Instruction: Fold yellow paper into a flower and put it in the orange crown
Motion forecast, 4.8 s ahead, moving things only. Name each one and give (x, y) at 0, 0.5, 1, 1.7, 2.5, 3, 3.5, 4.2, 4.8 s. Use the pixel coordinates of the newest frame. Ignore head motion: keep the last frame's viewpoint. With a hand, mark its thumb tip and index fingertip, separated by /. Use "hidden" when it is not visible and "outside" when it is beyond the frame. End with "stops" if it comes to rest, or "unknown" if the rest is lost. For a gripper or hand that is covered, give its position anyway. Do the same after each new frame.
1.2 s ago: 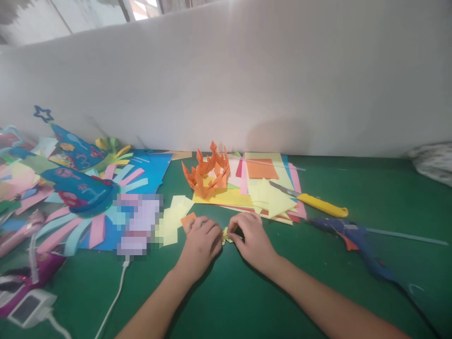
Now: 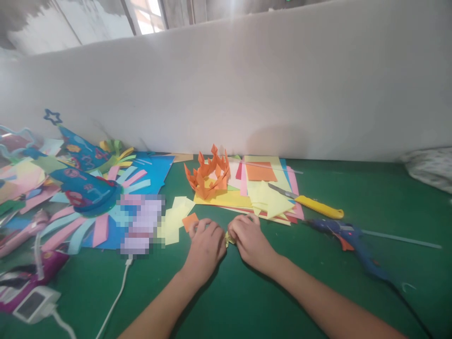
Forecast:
small yellow paper flower: (228, 238) (226, 219) (221, 195) (217, 191) stops
pale yellow paper square: (261, 198) (261, 198) (261, 198) (261, 198) (233, 231) (226, 231) (228, 234) (230, 234) (233, 230)
left hand: (221, 235)/(222, 240) (219, 219)/(219, 224) (215, 197)/(217, 199) (221, 218)/(222, 223) (232, 225)/(232, 213) (223, 224)/(234, 219) (222, 222)/(229, 216) (231, 232)/(227, 221) (230, 232)/(228, 232)
right hand: (239, 235)/(234, 240) (266, 218)/(257, 217) (275, 224)/(265, 224) (272, 214)/(262, 210) (239, 243)/(236, 246) (227, 267)/(220, 240) (243, 234)/(234, 236) (242, 233)/(238, 233) (242, 231)/(242, 233)

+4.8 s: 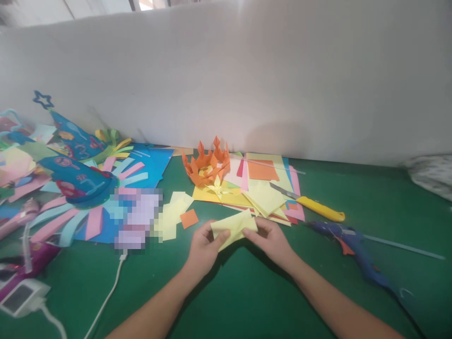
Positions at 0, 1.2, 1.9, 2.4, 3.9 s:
pale yellow paper square: (234, 229) (238, 231) (240, 233) (242, 235) (242, 239)
left hand: (231, 231)/(228, 230) (235, 234)/(231, 232) (233, 234)/(234, 233) (234, 236)/(228, 225) (234, 242)/(243, 234)
right hand: (243, 230)/(242, 232) (237, 235)/(233, 234) (239, 231)/(234, 229) (239, 231)/(235, 229) (244, 222)/(252, 234)

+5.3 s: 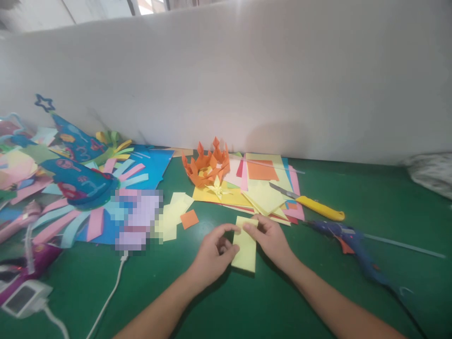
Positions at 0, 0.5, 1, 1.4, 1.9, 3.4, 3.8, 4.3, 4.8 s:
pale yellow paper square: (245, 245) (238, 238) (228, 230) stops
left hand: (237, 248)/(240, 232) (229, 241)/(238, 236) (220, 233)/(228, 230) (222, 233)/(227, 230) (221, 233)/(227, 231) (225, 236)/(230, 226) (228, 245)/(230, 227) (230, 246)/(231, 225) (230, 246)/(231, 222)
right hand: (243, 223)/(250, 232) (243, 225)/(244, 221) (241, 233)/(233, 230) (235, 239)/(227, 238) (232, 245)/(225, 245) (233, 244)/(226, 244) (233, 243)/(226, 244) (234, 244)/(226, 244) (237, 251)/(226, 238)

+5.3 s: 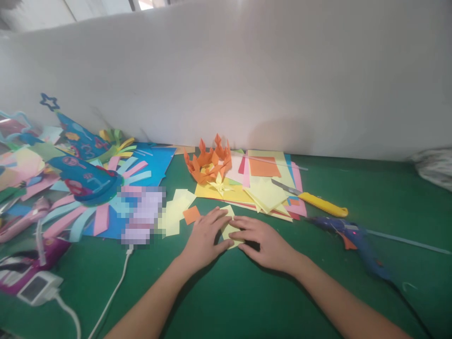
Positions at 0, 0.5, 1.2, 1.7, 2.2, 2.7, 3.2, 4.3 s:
pale yellow paper square: (230, 228) (230, 228) (231, 228) (231, 228) (232, 228) (231, 230) (229, 237) (237, 238)
left hand: (232, 241)/(234, 218) (233, 241)/(236, 218) (234, 242)/(235, 221) (234, 242)/(233, 224) (234, 243)/(233, 219) (232, 244)/(229, 213) (225, 222)/(222, 211) (237, 231)/(230, 219)
right hand: (240, 243)/(228, 239) (238, 242)/(229, 237) (243, 232)/(241, 240) (246, 236)/(236, 226) (250, 236)/(243, 236) (251, 225)/(240, 220) (244, 233)/(232, 235) (239, 232)/(245, 232)

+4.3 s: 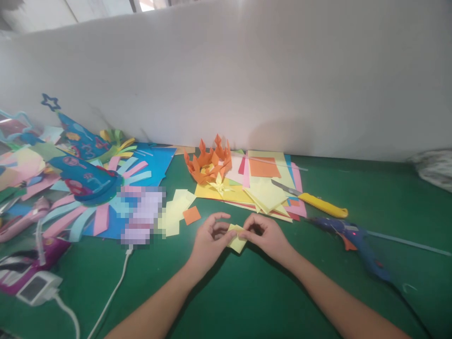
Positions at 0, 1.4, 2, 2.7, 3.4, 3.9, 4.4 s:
pale yellow paper square: (237, 238) (238, 237) (239, 237) (239, 238) (235, 232) (229, 228) (231, 227)
left hand: (237, 231)/(229, 219) (234, 229)/(229, 226) (234, 229)/(230, 230) (232, 224)/(229, 229) (225, 220)/(224, 227) (221, 217)/(221, 223) (228, 224)/(224, 213)
right hand: (238, 232)/(245, 232) (238, 229)/(249, 239) (239, 229)/(250, 240) (243, 225)/(252, 241) (238, 226)/(252, 239) (236, 233)/(239, 230) (236, 240)/(235, 211)

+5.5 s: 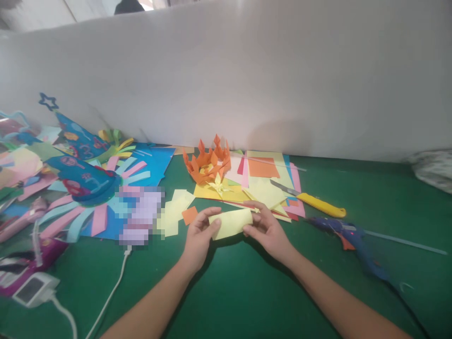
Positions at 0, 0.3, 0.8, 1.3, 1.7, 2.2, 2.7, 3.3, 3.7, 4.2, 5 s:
pale yellow paper square: (231, 223) (232, 228) (234, 230) (228, 227) (228, 223) (230, 224) (227, 221) (231, 217) (233, 214) stops
left hand: (220, 221)/(220, 212) (234, 233)/(233, 218) (229, 227)/(230, 230) (210, 209)/(208, 213) (221, 218)/(219, 218) (227, 228)/(223, 212) (226, 223)/(225, 216) (236, 234)/(231, 219) (234, 232)/(232, 231) (233, 228)/(224, 236) (230, 224)/(218, 233)
right hand: (244, 226)/(244, 205) (245, 224)/(240, 208) (245, 223)/(251, 223) (235, 251)/(229, 235) (236, 244)/(231, 231) (244, 235)/(230, 236) (238, 232)/(233, 233) (241, 224)/(250, 230) (243, 222)/(254, 230) stops

